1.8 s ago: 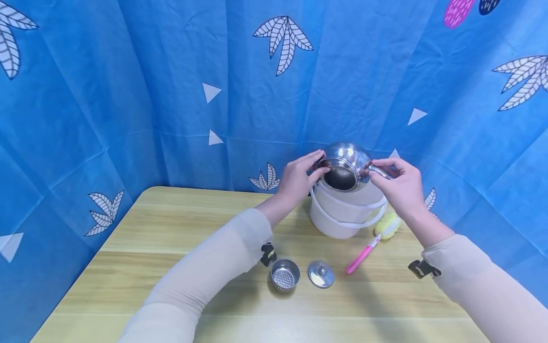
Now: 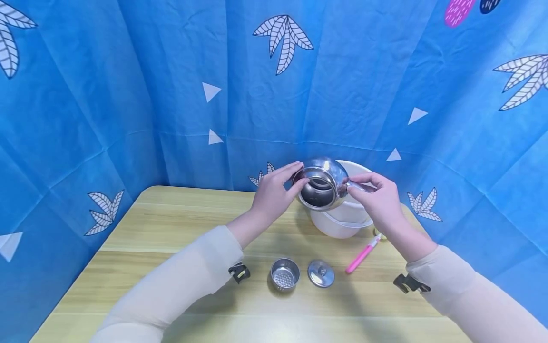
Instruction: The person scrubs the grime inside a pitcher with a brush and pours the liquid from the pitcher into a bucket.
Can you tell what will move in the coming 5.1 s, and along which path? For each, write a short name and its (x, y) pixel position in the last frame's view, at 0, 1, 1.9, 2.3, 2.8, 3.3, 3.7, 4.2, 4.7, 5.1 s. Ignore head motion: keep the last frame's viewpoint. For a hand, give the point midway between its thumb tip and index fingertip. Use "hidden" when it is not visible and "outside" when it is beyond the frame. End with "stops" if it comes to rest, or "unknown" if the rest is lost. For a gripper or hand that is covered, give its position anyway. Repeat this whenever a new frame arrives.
stainless steel pitcher: (323, 184) (297, 199) (274, 211) (264, 217) (253, 223) (242, 228) (235, 232) (232, 234) (230, 234) (228, 236)
left hand: (303, 172) (281, 186) (257, 198) (247, 203) (237, 210) (227, 214) (220, 216) (217, 217) stops
right hand: (346, 183) (321, 199) (298, 211) (287, 217) (276, 222) (263, 224) (257, 227) (253, 228) stops

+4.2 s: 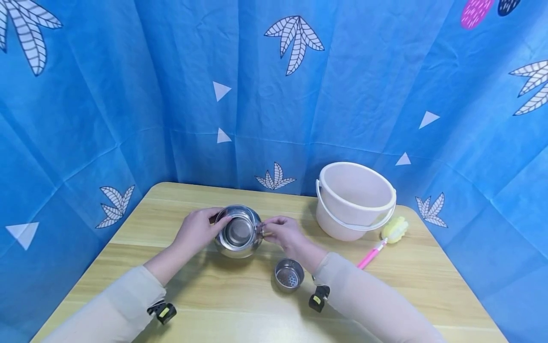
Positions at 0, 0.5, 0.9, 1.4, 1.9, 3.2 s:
right hand: (259, 227) (257, 229) (256, 230) (255, 231) (254, 231) (252, 236)

